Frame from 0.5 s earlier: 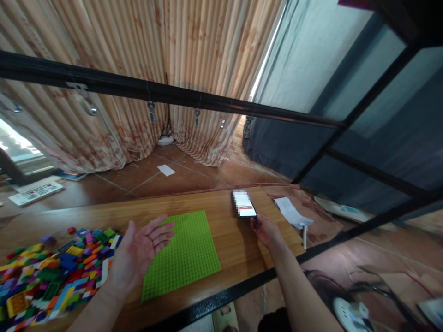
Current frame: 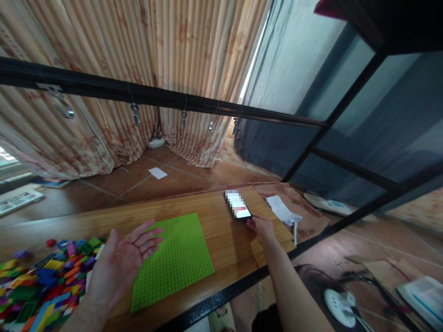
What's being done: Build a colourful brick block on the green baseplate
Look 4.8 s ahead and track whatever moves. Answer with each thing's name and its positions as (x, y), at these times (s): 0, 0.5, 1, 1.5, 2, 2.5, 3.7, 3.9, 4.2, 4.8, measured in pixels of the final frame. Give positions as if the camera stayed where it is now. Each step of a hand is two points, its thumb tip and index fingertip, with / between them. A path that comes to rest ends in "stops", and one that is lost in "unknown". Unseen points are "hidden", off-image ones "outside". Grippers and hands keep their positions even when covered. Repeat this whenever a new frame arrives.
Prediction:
left hand: (120, 225)/(154, 224) (119, 225)/(153, 224) (118, 226)/(152, 224) (119, 226)/(152, 224) (120, 225)/(152, 224) (134, 230)/(156, 227) (8, 253)/(21, 245) (6, 276)/(19, 260) (20, 309)/(45, 286) (24, 302)/(34, 293)

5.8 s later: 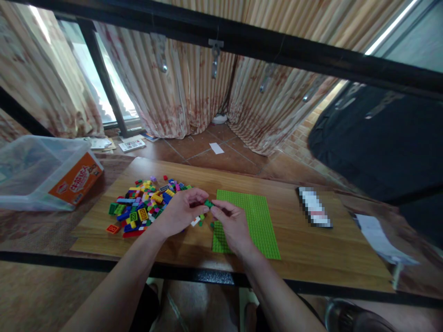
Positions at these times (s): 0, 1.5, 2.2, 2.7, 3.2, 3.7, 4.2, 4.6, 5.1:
dark green brick: (208, 204) (233, 205) (235, 208) (232, 208) (232, 207) (234, 208) stops
left hand: (210, 209)/(210, 201) (224, 221)/(230, 206) (223, 228)/(230, 195) (224, 225)/(231, 196) (224, 223)/(231, 198) (224, 222)/(230, 196) (222, 221)/(229, 196) (222, 221)/(229, 198) (222, 221)/(230, 201)
right hand: (210, 208)/(210, 203) (238, 208)/(234, 203) (240, 212)/(235, 206) stops

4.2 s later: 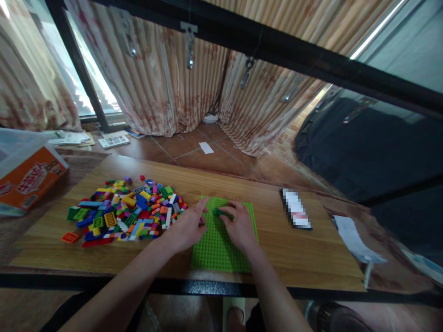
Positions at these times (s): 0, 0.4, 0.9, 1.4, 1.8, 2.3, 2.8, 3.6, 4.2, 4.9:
left hand: (202, 226)/(211, 199) (203, 226)/(211, 201) (202, 226)/(212, 204) (205, 224)/(217, 209) (202, 225)/(216, 211) (201, 228)/(215, 212) (202, 226)/(216, 213) (204, 219)/(217, 210) (207, 218)/(215, 203) (209, 219)/(216, 203)

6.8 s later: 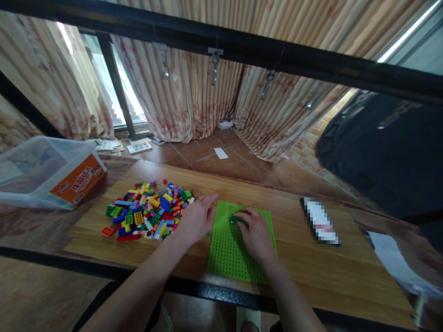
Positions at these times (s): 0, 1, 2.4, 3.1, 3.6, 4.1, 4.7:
blue brick: hidden (163, 202) (234, 216) (242, 211) (240, 211) (239, 211) (253, 224)
small orange brick: hidden hidden hidden hidden (178, 205) (177, 205) (222, 216)
left hand: (212, 208)/(218, 196) (164, 206)/(171, 206) (236, 213)/(237, 218) (192, 201)/(196, 200) (183, 213)/(191, 204) (178, 208)/(182, 197) (223, 219)/(227, 217)
right hand: (240, 221)/(233, 217) (240, 222)/(233, 217) (237, 220)/(235, 213) (243, 216)/(242, 210) (241, 216)/(240, 211) (241, 214)/(240, 207) (255, 207)/(246, 210)

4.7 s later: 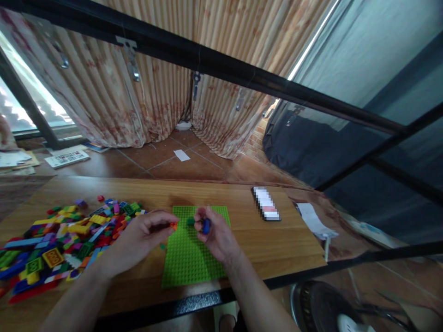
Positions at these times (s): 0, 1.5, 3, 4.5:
small orange brick: (174, 226) (201, 221) hidden (200, 222)
left hand: (175, 228)/(180, 225) (184, 227)/(190, 217) (187, 238)/(200, 224) (194, 235)/(201, 223)
right hand: (206, 208)/(199, 213) (203, 223)/(199, 220) (203, 223)/(199, 222) (214, 224)/(209, 223)

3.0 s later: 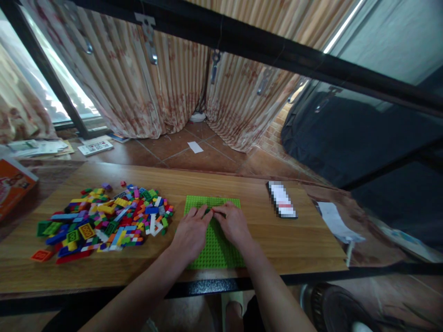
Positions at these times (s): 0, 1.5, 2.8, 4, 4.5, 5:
left hand: (199, 226)/(212, 213) (206, 224)/(213, 212) (202, 227)/(216, 211) (199, 222)/(211, 206) (197, 216)/(200, 198) (202, 222)/(203, 200)
right hand: (215, 213)/(210, 211) (225, 214)/(221, 213) (221, 214)/(216, 211) (223, 214)/(219, 208) (225, 211)/(220, 207) (226, 212)/(222, 204)

